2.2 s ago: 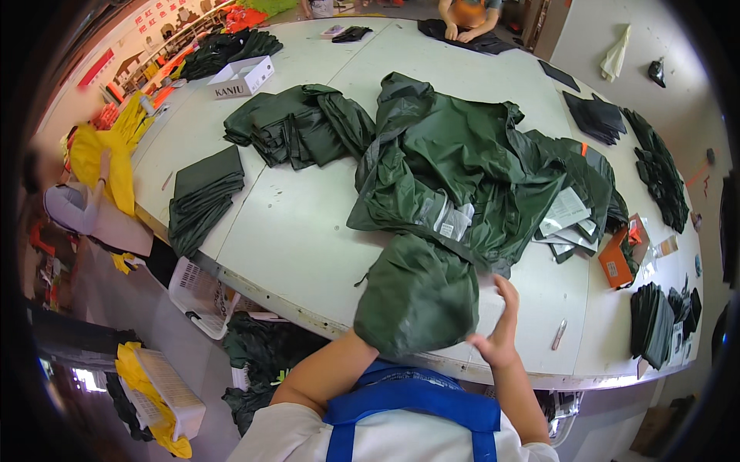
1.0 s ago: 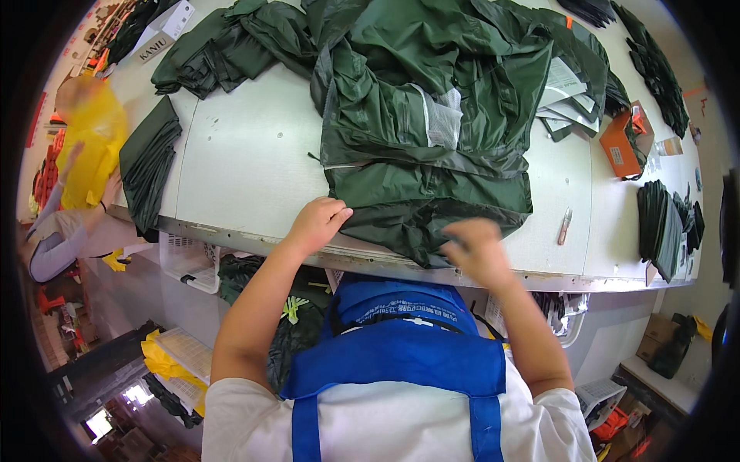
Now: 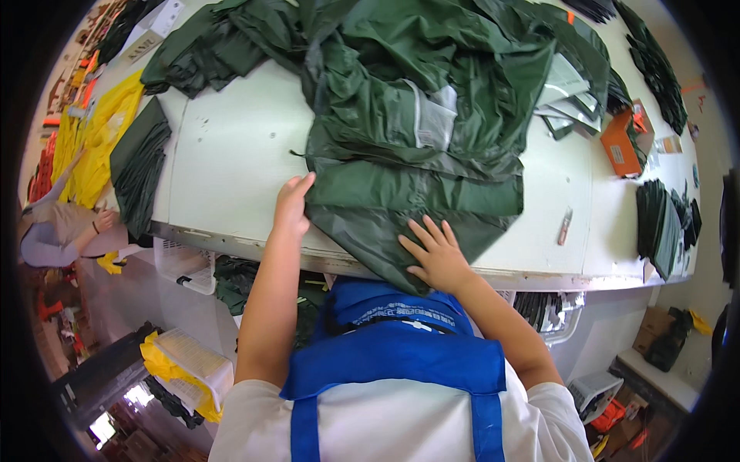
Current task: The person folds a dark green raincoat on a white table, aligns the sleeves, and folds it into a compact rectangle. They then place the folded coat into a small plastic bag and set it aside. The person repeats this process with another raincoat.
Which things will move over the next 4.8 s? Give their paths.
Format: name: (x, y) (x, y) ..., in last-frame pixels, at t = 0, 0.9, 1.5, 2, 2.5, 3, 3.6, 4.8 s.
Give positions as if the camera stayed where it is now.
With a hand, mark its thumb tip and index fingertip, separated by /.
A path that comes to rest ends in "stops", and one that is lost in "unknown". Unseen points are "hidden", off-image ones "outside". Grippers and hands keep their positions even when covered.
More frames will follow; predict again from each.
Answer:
dark green raincoat: (416, 121) (413, 113) (412, 109) (416, 106) (420, 106) (422, 107) (420, 118) (421, 113)
small thread snips: (564, 228) (486, 172) (403, 151) (438, 148) (430, 199) (417, 192) (540, 221) (540, 221)
left hand: (313, 178)/(312, 174) (365, 202)/(373, 154) (382, 214)/(385, 155) (380, 211)/(371, 191) (385, 213)/(378, 206) (387, 214)/(381, 209) (331, 222)/(319, 195) (410, 228)/(404, 191)
right hand: (414, 264)/(409, 239) (488, 193)/(476, 188) (388, 171)/(382, 170) (414, 159)/(411, 164) (442, 207)/(431, 196) (426, 201)/(426, 188) (467, 243)/(484, 214) (396, 280)/(393, 257)

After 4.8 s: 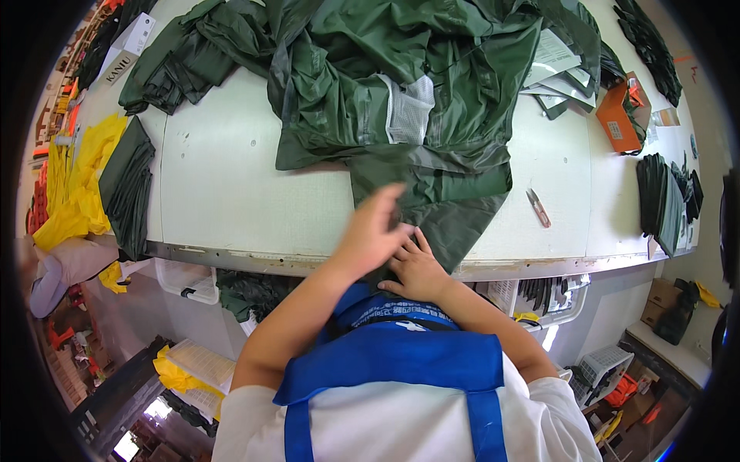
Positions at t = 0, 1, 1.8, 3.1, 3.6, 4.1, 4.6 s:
dark green raincoat: (399, 104) (400, 88) (397, 74) (389, 51) (386, 43) stops
left hand: (398, 227)/(388, 189) (390, 192)/(396, 167) (409, 244)/(414, 216) (418, 184)/(412, 177) (427, 166)/(421, 165) (417, 165)/(415, 147) (404, 157)/(402, 143)
right hand: (390, 279)/(385, 256) (417, 227)/(410, 198) (435, 194)/(445, 179) (435, 192)/(431, 172) (444, 156)/(444, 143) (445, 152)/(440, 140) (448, 150)/(449, 138)

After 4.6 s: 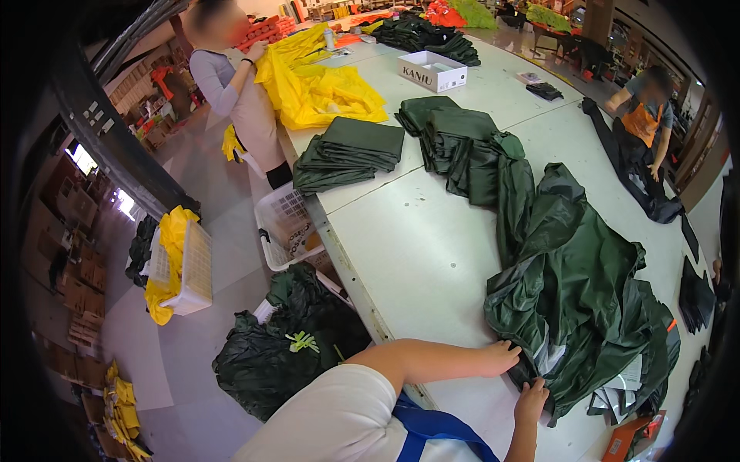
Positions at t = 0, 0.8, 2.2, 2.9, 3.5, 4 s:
dark green raincoat: (567, 295) (563, 294) (548, 338) (547, 341) (549, 342) (546, 354)
left hand: (504, 366)/(511, 358) (504, 361)/(507, 355) (492, 418)/(494, 411) (492, 419)/(487, 414) (456, 367)/(453, 365) (528, 368)/(539, 344)
right hand: (526, 386)/(533, 380) (525, 393)/(534, 385) (501, 426)/(504, 421) (494, 427)/(500, 426) (517, 430)/(524, 429) (492, 407)/(494, 404)

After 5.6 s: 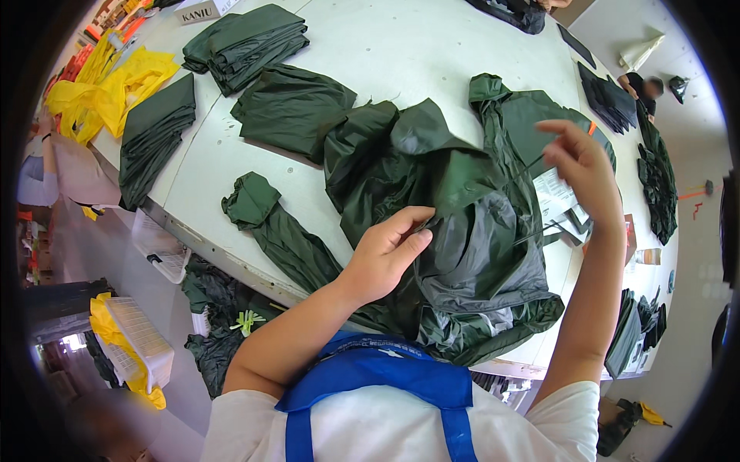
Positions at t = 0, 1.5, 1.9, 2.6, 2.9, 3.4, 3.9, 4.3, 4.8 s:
dark green raincoat: (434, 225) (426, 219) (437, 219) (392, 236) (382, 250) (414, 282) (419, 271) stops
left hand: (425, 235)/(435, 221) (402, 185)/(404, 177) (384, 172)/(384, 175) (255, 239)/(225, 211) (254, 238)/(262, 226) (357, 294)/(346, 269) (362, 290)/(347, 270) (359, 281)/(358, 273) (369, 295)/(367, 297)
right hand: (542, 160)/(541, 126) (462, 229)/(463, 227) (521, 225)/(521, 221) (334, 286)/(333, 278) (345, 319)/(340, 314) (355, 299)/(353, 290) (364, 305)/(362, 295) (366, 313)/(365, 302) (400, 302)/(398, 284)

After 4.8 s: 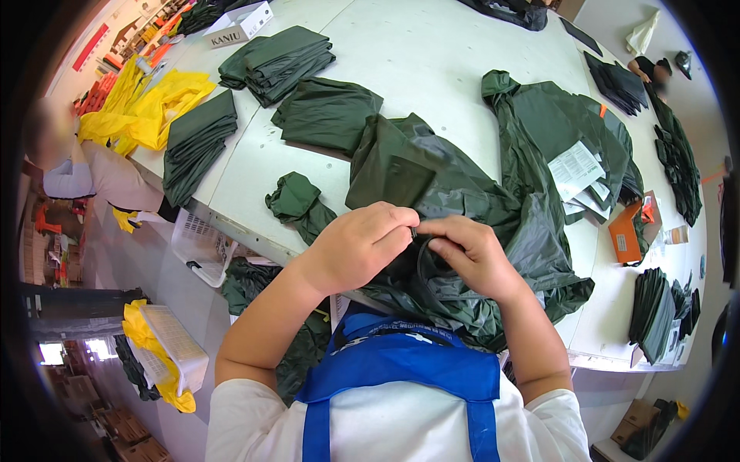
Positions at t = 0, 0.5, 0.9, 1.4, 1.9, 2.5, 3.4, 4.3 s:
dark green raincoat: (445, 214) (447, 209) (461, 210) (489, 242) (497, 237) (485, 214) (474, 205) (475, 217)
small thread snips: hidden hidden hidden hidden hidden (506, 241) (491, 232) (506, 198)
left hand: (404, 240)/(402, 239) (417, 247)/(418, 241) (425, 279)/(429, 268) (391, 191)/(390, 188) (427, 214)/(429, 199) (462, 231)/(463, 218) (443, 232)/(462, 217) (455, 208)/(478, 167)
right hand: (432, 251)/(430, 233) (431, 257)/(448, 234) (453, 239)/(473, 224) (584, 280)/(601, 289) (561, 282)/(578, 281) (500, 252)/(507, 218) (489, 244)/(494, 230) (480, 213)/(490, 191)

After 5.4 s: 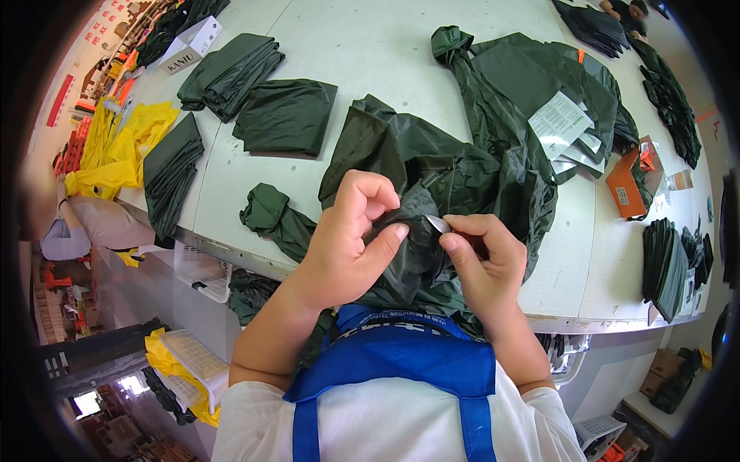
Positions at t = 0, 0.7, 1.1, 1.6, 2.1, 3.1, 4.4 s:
small thread snips: (443, 226) (445, 228) (488, 189) (470, 248) (507, 231) (492, 241) (513, 172)
left hand: (400, 234)/(389, 201) (402, 242)/(400, 211) (402, 246)/(421, 233) (422, 264)/(429, 261) (417, 283)/(415, 294) (416, 285)/(412, 291) (417, 241)/(404, 232)
right hand: (436, 242)/(449, 221) (444, 247)/(449, 221) (470, 209)/(457, 193) (447, 262)/(449, 258) (517, 236)/(490, 229) (478, 266)/(484, 227) (507, 181)/(504, 190)

